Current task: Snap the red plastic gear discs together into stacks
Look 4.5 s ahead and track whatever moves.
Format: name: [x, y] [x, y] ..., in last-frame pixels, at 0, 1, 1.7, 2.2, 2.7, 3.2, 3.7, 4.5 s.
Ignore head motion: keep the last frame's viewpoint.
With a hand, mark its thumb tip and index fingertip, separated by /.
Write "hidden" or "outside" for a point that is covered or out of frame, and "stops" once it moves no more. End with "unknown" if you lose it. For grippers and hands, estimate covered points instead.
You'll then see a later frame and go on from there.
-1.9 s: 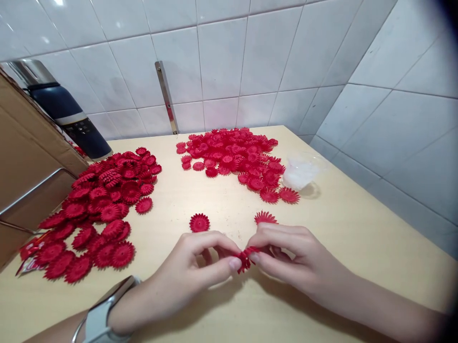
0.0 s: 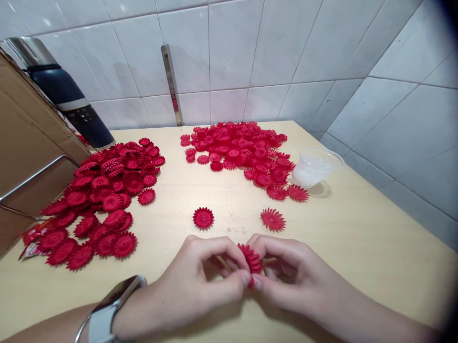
red gear disc: [250, 262] [261, 220] [257, 241] [251, 251] [247, 251] [250, 253] [249, 253] [255, 250]
left hand: [253, 276]/[256, 285] [210, 166]/[212, 167] [261, 263]/[257, 258] [247, 264]/[253, 276] [250, 262]/[248, 271] [250, 270]/[248, 273] [249, 273]/[248, 275] [246, 257]/[258, 260]
right hand: [244, 276]/[253, 281] [258, 226]/[269, 236] [256, 250]/[268, 257] [253, 260]/[259, 261] [259, 268]/[258, 278] [255, 253]/[258, 260] [254, 265]/[256, 265] [261, 268]/[257, 264]

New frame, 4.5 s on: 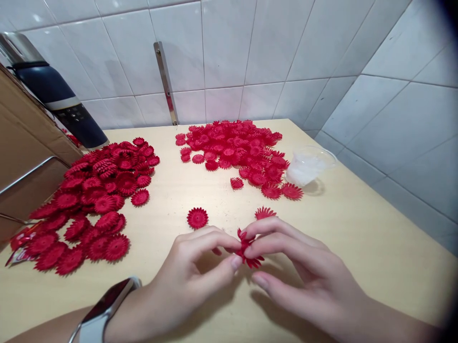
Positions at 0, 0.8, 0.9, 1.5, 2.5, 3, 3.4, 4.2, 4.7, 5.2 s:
red gear disc: [248, 251] [249, 257] [249, 258] [250, 250] [254, 270] [253, 279] [252, 273] [245, 262] [242, 256] [244, 253]
left hand: [239, 258]/[251, 261] [246, 267]/[257, 275] [247, 265]/[256, 279] [237, 259]/[251, 276] [242, 266]/[253, 268] [239, 267]/[251, 277] [238, 260]/[249, 277] [240, 249]/[242, 266] [245, 259]/[244, 269] [245, 257]/[243, 270]
right hand: [254, 268]/[249, 265] [253, 262]/[250, 266] [253, 263]/[249, 271] [254, 252]/[250, 237] [252, 254]/[250, 258] [255, 262]/[249, 267] [264, 258]/[254, 259] [262, 261]/[245, 271] [243, 262]/[242, 270] [250, 265]/[253, 270]

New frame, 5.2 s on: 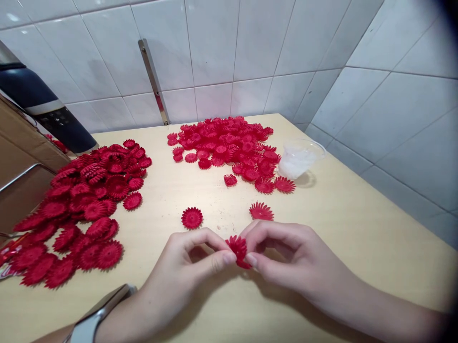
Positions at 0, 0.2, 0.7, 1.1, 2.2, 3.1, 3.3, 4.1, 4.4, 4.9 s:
red gear disc: [238, 252] [239, 245] [235, 240] [235, 235] [236, 243] hidden hidden hidden hidden hidden
dark red gear disc stack: [192, 218] [192, 218] [192, 218] [192, 218] [192, 218] [202, 223] [220, 246] [227, 250] [230, 260] [233, 266]
thin red gear disc: hidden hidden [249, 222] [249, 216] [239, 193] stops
left hand: [239, 255]/[237, 268] [236, 251]/[234, 263] [229, 241]/[224, 255] [227, 238]/[222, 255] [226, 236]/[228, 253] [209, 228]/[209, 235] [222, 252]/[220, 261] [224, 270]/[231, 274] [235, 289]/[237, 277] [216, 271]/[220, 280]
right hand: [245, 263]/[247, 267] [251, 251]/[254, 257] [260, 220]/[260, 223] [261, 216]/[260, 219] [241, 247]/[239, 264] [250, 222]/[255, 240] [231, 266]/[232, 274] [230, 249]/[235, 263] [231, 263]/[238, 276] [248, 283]/[242, 304]

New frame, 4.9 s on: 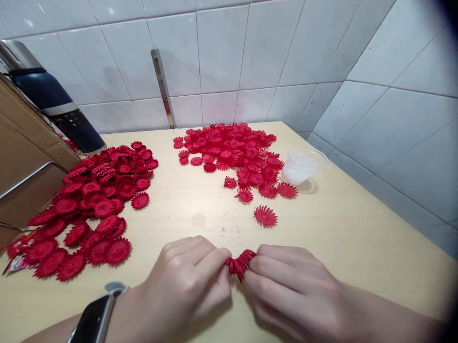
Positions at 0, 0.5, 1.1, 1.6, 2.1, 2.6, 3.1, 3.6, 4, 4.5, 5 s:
dark red gear disc stack: [241, 264] [232, 261] [232, 258] [239, 250] [237, 247] [246, 251] [248, 253] [248, 272] [246, 278] [248, 288] [279, 221]
left hand: [224, 268]/[227, 278] [210, 251]/[214, 266] [203, 242]/[211, 253] [225, 256]/[229, 272] [222, 250]/[220, 262] [226, 261]/[230, 279] [242, 264]/[230, 269] [226, 265]/[224, 277] [227, 275]/[223, 271] [224, 282]/[219, 281] [198, 231]/[182, 252]
right hand: [255, 280]/[248, 301] [258, 296]/[255, 309] [257, 293]/[268, 317] [239, 269]/[253, 263] [252, 248]/[273, 264] [249, 256]/[266, 268] [245, 257]/[262, 280] [264, 262]/[272, 282] [258, 265]/[267, 281] [273, 294]/[271, 304] [271, 222]/[295, 248]

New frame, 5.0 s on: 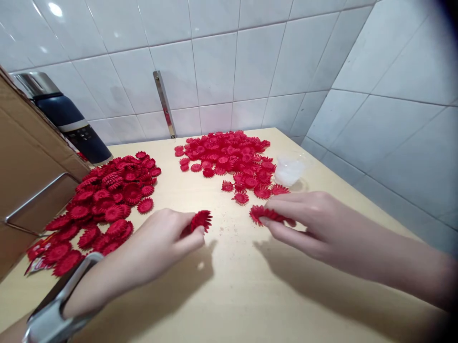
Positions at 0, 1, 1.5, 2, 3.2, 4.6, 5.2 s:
dark red gear disc stack: [263, 215] [246, 252] [240, 258] [243, 266] [241, 265] [236, 252] [233, 249]
left hand: [198, 229]/[184, 248] [237, 255]/[234, 244] [239, 266]/[240, 247] [236, 260]/[230, 256] [246, 277]/[245, 275] [225, 259]/[235, 266] [223, 257]/[224, 265]
right hand: [259, 218]/[280, 240] [243, 260]/[263, 272] [243, 261]/[250, 277] [246, 263]/[243, 264] [244, 262]/[241, 259] [262, 234]/[263, 248] [271, 206]/[273, 217]

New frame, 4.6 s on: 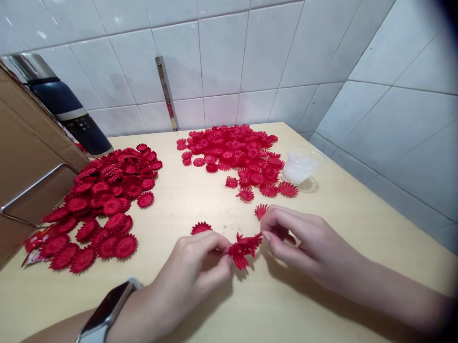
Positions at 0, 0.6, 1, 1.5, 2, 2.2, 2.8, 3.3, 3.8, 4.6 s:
dark red gear disc stack: [241, 252] [239, 249] [240, 232] [252, 251] [266, 217] [271, 211] [281, 206] [282, 206] [274, 226] [263, 252]
red gear disc: hidden hidden hidden hidden [238, 247] [238, 248] [239, 248] [238, 250] [220, 242] [221, 260]
left hand: [229, 259]/[240, 267] [228, 257]/[229, 266] [238, 243]/[225, 245] [253, 267]/[237, 267] [241, 253]/[228, 258] [241, 252]/[227, 260] [246, 252]/[228, 261] [244, 255]/[228, 264] [228, 250]/[236, 233] [257, 268]/[256, 273]
right hand: [270, 235]/[272, 250] [281, 204]/[283, 217] [267, 248]/[254, 255] [255, 253]/[259, 250] [261, 217]/[253, 221] [264, 211]/[261, 223] [271, 202]/[259, 222] [272, 202]/[287, 241] [263, 219]/[265, 246] [253, 246]/[294, 281]

